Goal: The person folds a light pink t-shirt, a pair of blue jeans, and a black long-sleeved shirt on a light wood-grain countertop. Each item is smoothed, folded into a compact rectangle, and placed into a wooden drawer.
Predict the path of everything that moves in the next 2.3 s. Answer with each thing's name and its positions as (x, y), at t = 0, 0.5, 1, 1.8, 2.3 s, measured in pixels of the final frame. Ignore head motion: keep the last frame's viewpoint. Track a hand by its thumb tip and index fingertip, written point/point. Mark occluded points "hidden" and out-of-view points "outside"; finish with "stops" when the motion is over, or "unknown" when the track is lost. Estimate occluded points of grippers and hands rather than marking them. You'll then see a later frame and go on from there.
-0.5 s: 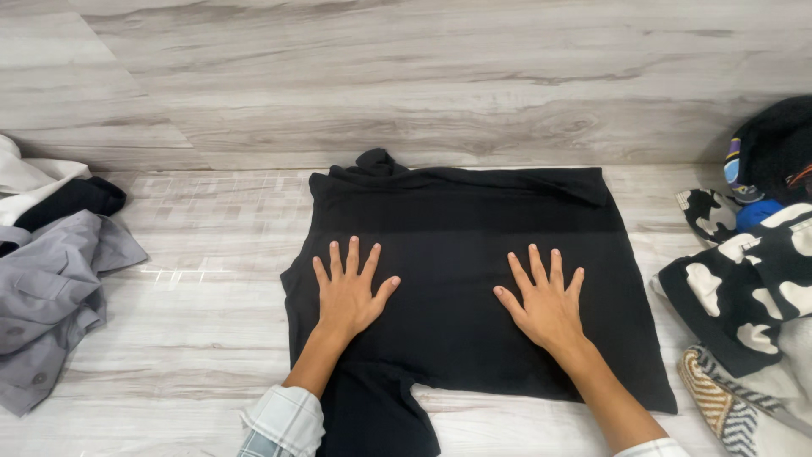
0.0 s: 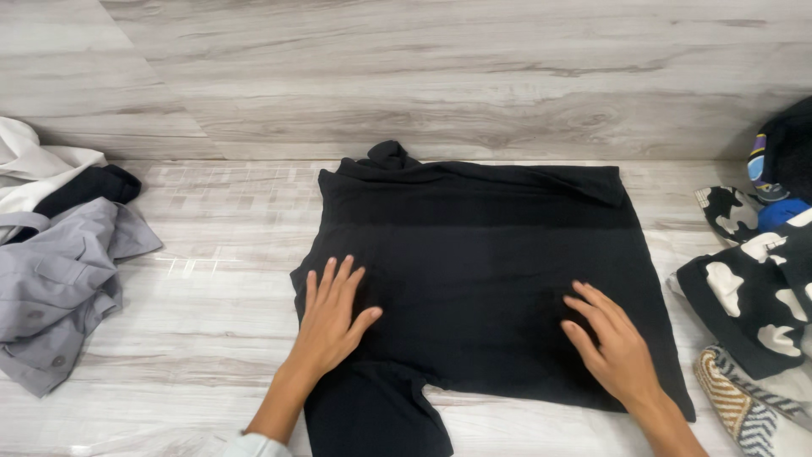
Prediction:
black t-shirt: (480, 286) (482, 290) (482, 271) (478, 267) (468, 269)
left hand: (377, 309)/(359, 270) (323, 369)/(315, 367) (326, 273)/(317, 274) (304, 264)/(304, 251) (288, 269)/(314, 257)
right hand: (568, 329)/(571, 305) (652, 407)/(656, 394) (636, 287)/(644, 282) (536, 308)/(542, 280) (327, 383)/(328, 353)

